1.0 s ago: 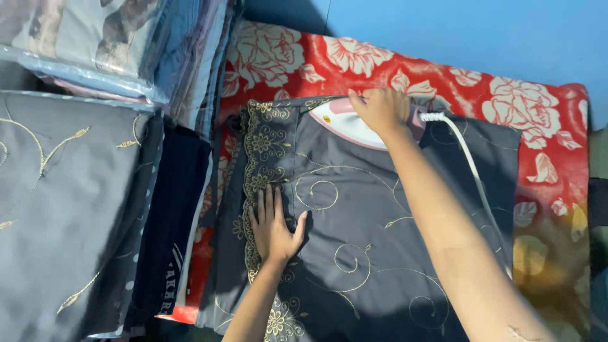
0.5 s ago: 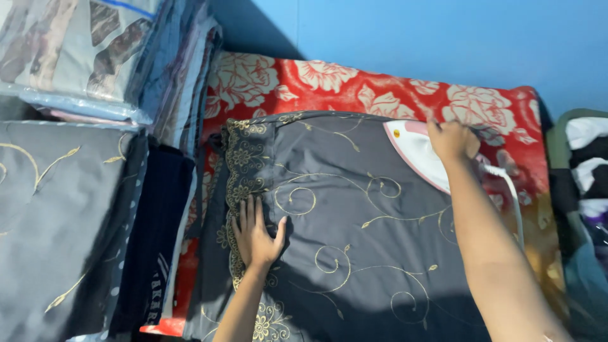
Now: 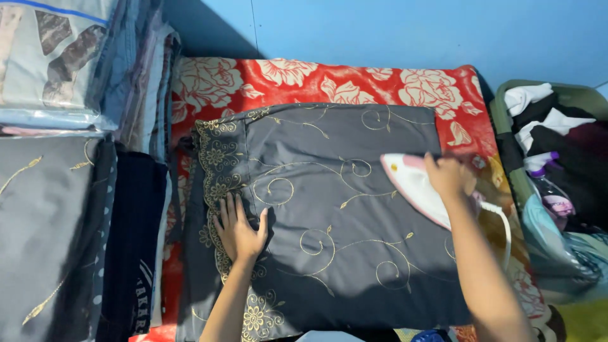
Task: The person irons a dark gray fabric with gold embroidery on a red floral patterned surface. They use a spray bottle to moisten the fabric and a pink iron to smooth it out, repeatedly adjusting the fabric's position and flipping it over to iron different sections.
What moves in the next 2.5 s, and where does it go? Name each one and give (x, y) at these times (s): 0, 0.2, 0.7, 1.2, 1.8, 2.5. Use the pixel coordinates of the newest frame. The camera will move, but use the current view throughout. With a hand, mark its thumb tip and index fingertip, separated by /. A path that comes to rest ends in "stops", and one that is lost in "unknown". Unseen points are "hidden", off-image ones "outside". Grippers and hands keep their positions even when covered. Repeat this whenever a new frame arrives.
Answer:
pink and white iron: (429, 188) (426, 206) (416, 172) (380, 131) (314, 114) (295, 126)
right hand: (426, 155)/(434, 171) (422, 183)/(436, 203) (420, 139)/(425, 152) (376, 100)/(384, 110) (297, 91)/(313, 102) (276, 109)/(296, 118)

